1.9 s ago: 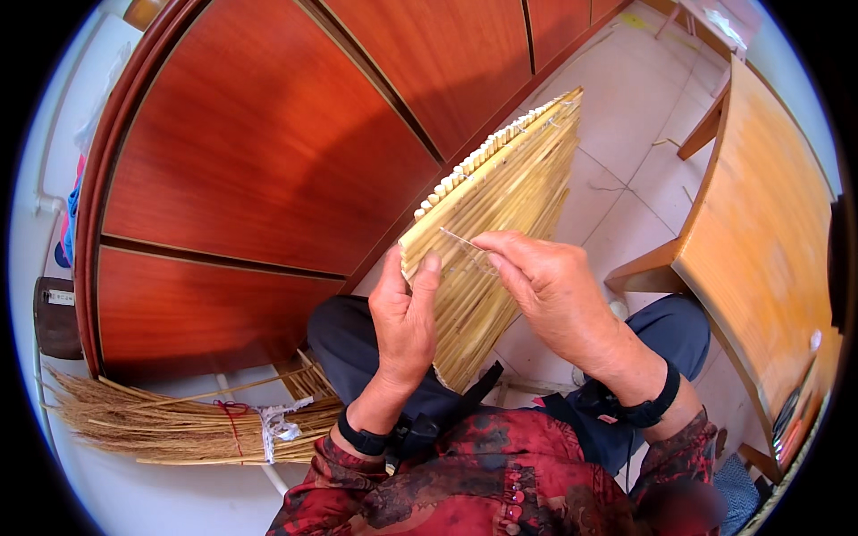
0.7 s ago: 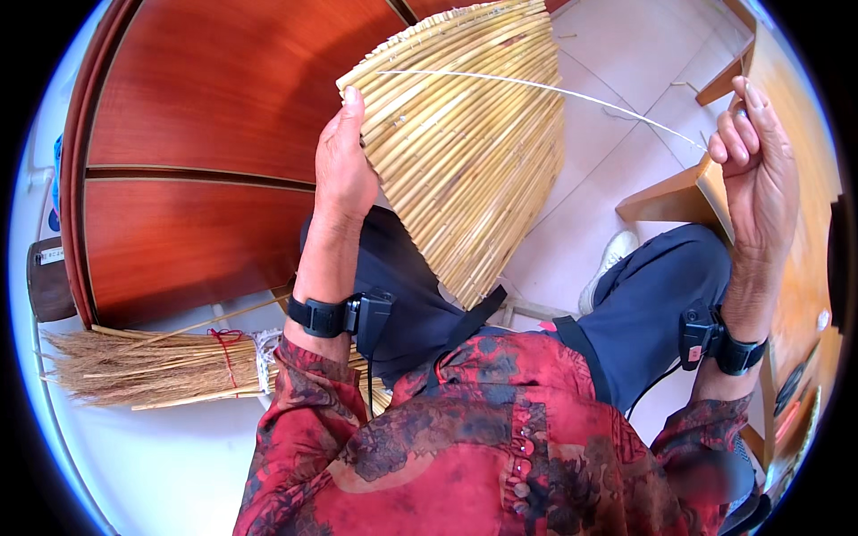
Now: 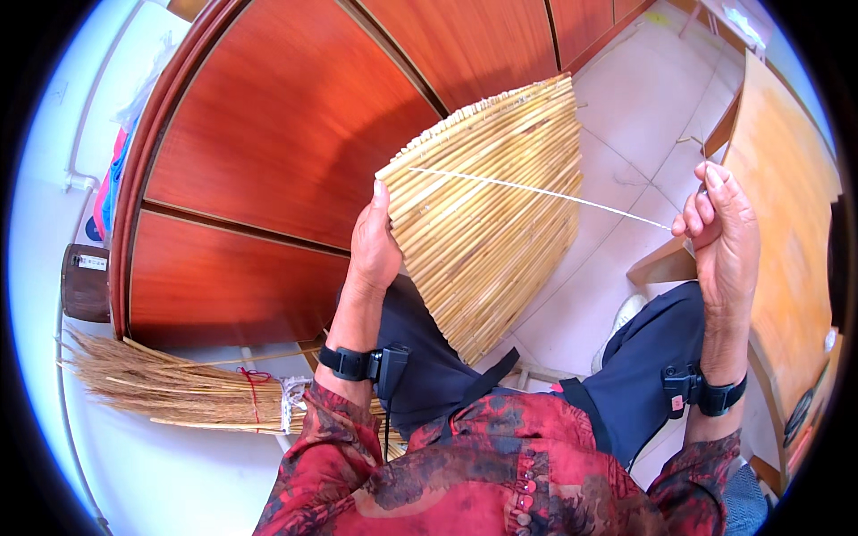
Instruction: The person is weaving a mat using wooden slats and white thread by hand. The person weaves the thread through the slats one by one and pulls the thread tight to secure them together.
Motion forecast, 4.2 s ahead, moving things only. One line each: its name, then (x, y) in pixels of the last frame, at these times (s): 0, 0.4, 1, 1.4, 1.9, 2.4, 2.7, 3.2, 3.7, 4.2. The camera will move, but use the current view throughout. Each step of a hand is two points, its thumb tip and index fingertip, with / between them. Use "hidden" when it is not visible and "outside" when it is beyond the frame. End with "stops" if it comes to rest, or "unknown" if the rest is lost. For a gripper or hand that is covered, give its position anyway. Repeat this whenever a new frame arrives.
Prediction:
woven straw slat mat: (489, 208) (491, 205) (493, 206) (488, 208) (535, 220) (553, 280) (592, 240) (614, 256) (605, 270) (607, 253)
needle with white thread: (556, 196) (555, 193) (553, 198) (544, 215) hidden hidden hidden hidden hidden hidden
left hand: (375, 180)/(419, 174) (376, 181)/(415, 171) (409, 190)/(417, 177) (409, 190)/(414, 175) (487, 328)/(498, 296) (509, 404)/(530, 406) (417, 346)/(404, 301) (531, 364)/(549, 333) (536, 372)/(555, 344) (550, 386)/(564, 344)
right hand: (716, 170)/(696, 167) (717, 174)/(698, 170) (712, 184)/(695, 184) (689, 209)/(672, 216) (714, 237)/(627, 213) (668, 357)/(657, 304) (687, 377)/(681, 323) (655, 370)/(654, 325) (658, 375)/(648, 336) (656, 372)/(643, 338)

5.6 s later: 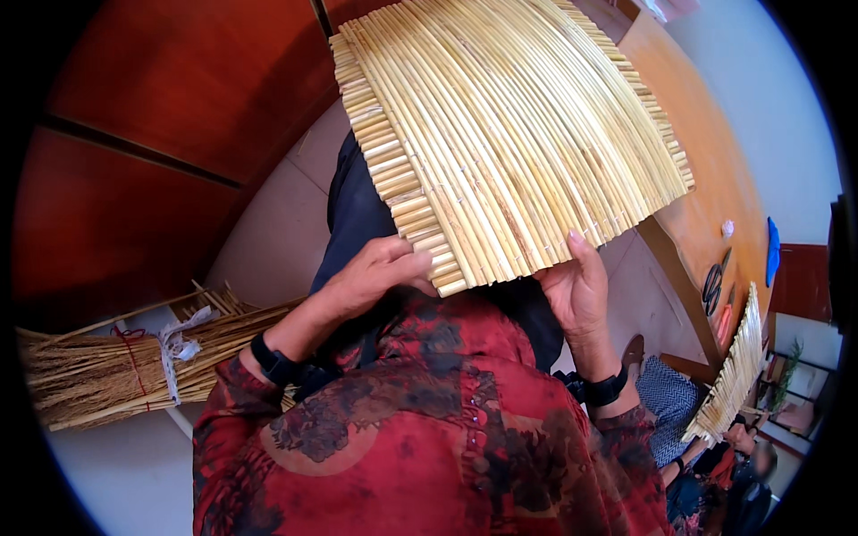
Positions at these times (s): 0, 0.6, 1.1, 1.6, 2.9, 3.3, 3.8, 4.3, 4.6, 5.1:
woven straw slat mat: (503, 134) (507, 142) (518, 157) (507, 160) (494, 130) (503, 129) (537, 135) (576, 126) (540, 84) (459, 105)
needle with white thread: hidden hidden hidden hidden hidden hidden hidden (535, 281) (523, 253) (419, 139)
left hand: (427, 261)/(442, 261) (445, 221)/(474, 200) (470, 254)/(496, 228) (446, 260)/(460, 238) (447, 290)/(466, 277) (466, 287)/(486, 272) (464, 265)/(481, 255) (468, 239)/(495, 208) (418, 182)/(404, 130) (365, 127)/(371, 104)
right hand: (577, 234)/(552, 206) (590, 228)/(558, 206) (616, 233)/(584, 207) (618, 240)/(588, 210) (595, 251)/(572, 220) (593, 255)/(566, 225) (588, 247)/(557, 228) (596, 263)/(575, 258) (599, 268)/(585, 255) (458, 161)/(446, 144)

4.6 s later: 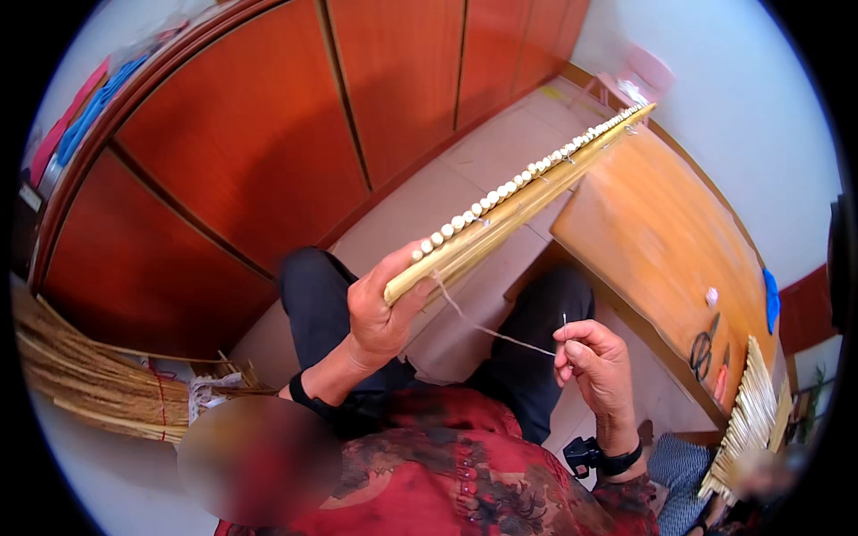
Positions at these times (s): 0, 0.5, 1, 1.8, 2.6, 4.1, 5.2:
woven straw slat mat: (509, 214) (462, 232) (472, 228) (466, 229) (465, 230) (475, 225) (468, 232)
needle with white thread: (509, 339) (433, 257) (429, 235) (427, 234) (431, 238) (524, 289) (490, 263)
left hand: (432, 285)/(424, 249) (397, 247)/(401, 230) (404, 234)/(413, 228) (405, 230)/(412, 225) (409, 235)/(416, 231) (447, 271)/(439, 250) (410, 251)/(415, 241)
right hand: (570, 343)/(558, 336) (460, 272)/(452, 260) (443, 248)/(435, 232) (444, 254)/(433, 236) (450, 252)/(436, 238) (600, 264)/(590, 265) (558, 267)/(548, 270)

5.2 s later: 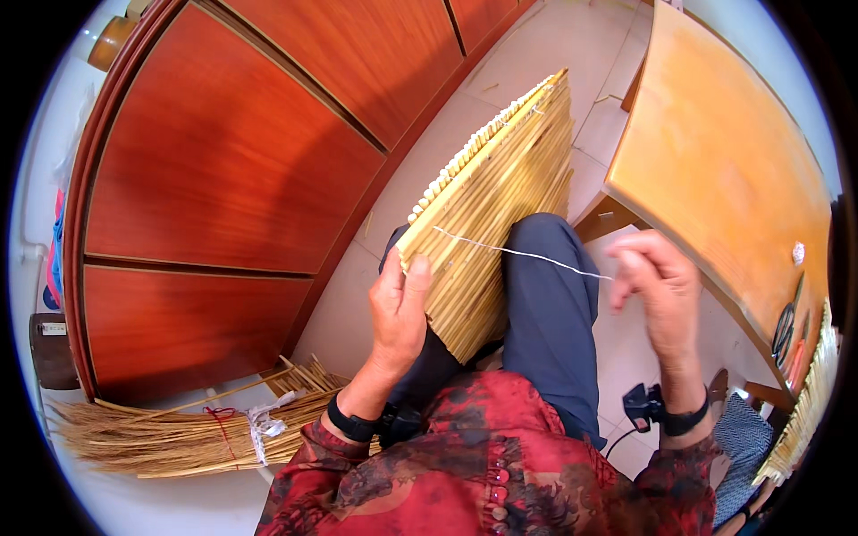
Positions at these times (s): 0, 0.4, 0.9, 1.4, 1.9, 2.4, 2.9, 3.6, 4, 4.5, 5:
woven straw slat mat: (492, 208) (491, 206) (492, 209) (494, 207) (506, 207) (543, 248) (525, 253) (517, 257) (516, 258) (521, 259) (500, 263)
needle with white thread: (526, 255) (446, 234) (452, 235) (457, 239) (474, 247) (571, 303) hidden hidden hidden hidden hidden
left hand: (415, 256)/(425, 232) (412, 266)/(415, 235) (416, 265)/(426, 236) (422, 269)/(430, 241) (463, 279)/(447, 247) (535, 342)/(518, 279) (540, 340)/(525, 286) (532, 340)/(522, 284) (532, 342)/(521, 283) (536, 352)/(539, 298) (522, 349)/(531, 304)
right hand: (623, 254)/(609, 257) (480, 259)/(465, 240) (497, 262)/(481, 240) (505, 273)/(486, 242) (527, 289)/(505, 256) (591, 338)/(583, 321) (608, 335)/(595, 320) (600, 327)/(585, 310) (583, 316)/(571, 303) (597, 326)/(592, 316) (607, 215)/(581, 233)

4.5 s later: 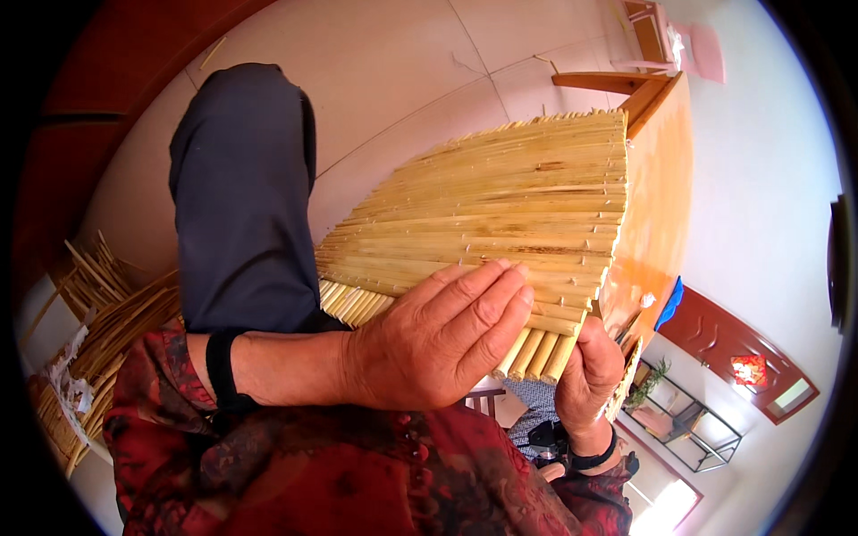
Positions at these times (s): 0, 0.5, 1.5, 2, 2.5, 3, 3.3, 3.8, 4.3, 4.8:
woven straw slat mat: (493, 225) (456, 213) (588, 299) (556, 257) (545, 164) (562, 158) (571, 178) (576, 180) (560, 168) (509, 144)
needle with white thread: hidden hidden hidden (506, 350) (530, 263) (537, 270) (519, 286) (524, 281) (517, 322) (508, 223)
left hand: (483, 347)/(516, 293) (464, 338)/(506, 297) (472, 405)/(506, 409) (473, 318)/(529, 295) (444, 213)/(442, 167) (472, 212)/(463, 183) (489, 222)/(482, 193) (491, 228)/(493, 203) (479, 191)/(463, 157) (418, 158)/(405, 121)
right hand: (551, 333)/(547, 321) (604, 234)/(550, 218) (629, 396)/(628, 333) (648, 275)/(590, 241) (543, 224)/(545, 219) (546, 221)/(548, 218) (540, 231)/(532, 233) (531, 244)/(539, 247) (589, 322)/(582, 319) (517, 240)/(522, 212)

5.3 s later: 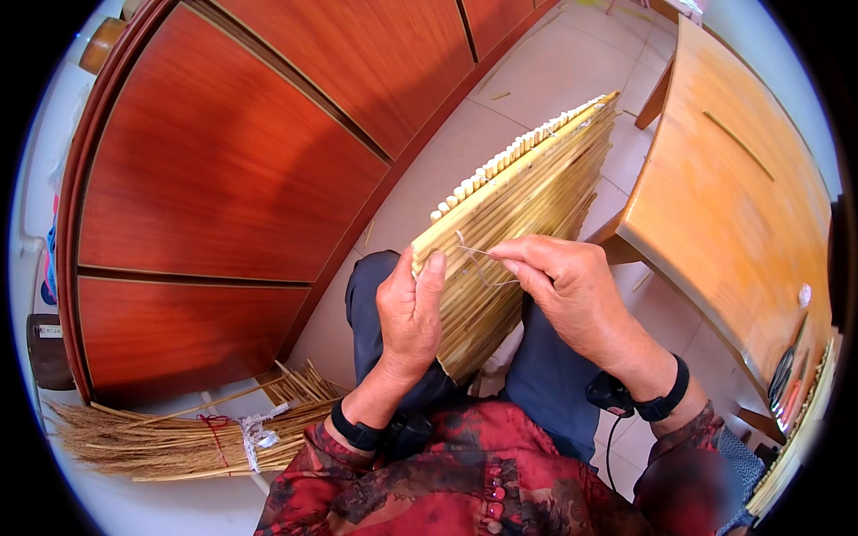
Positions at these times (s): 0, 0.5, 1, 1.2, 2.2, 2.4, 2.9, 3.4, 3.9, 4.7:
woven straw slat mat: (509, 217) (515, 218) (519, 221) (520, 221) (535, 293) (529, 294) (526, 294) stops
left hand: (436, 255)/(440, 239) (447, 258)/(450, 245) (452, 262)/(452, 244) (454, 265)/(453, 246) (548, 374)/(532, 314) (548, 377)/(531, 316) (550, 374)/(529, 313) (550, 375)/(529, 311) (545, 370)/(526, 308) (543, 379)/(523, 310)
right hand: (512, 270)/(501, 254) (524, 268)/(511, 251) (531, 272)/(517, 255) (530, 274)/(514, 256) (613, 370)/(593, 348) (618, 376)/(596, 350) (601, 364)/(578, 339) (599, 366)/(583, 344) (595, 354)/(578, 335) (612, 371)/(601, 346)

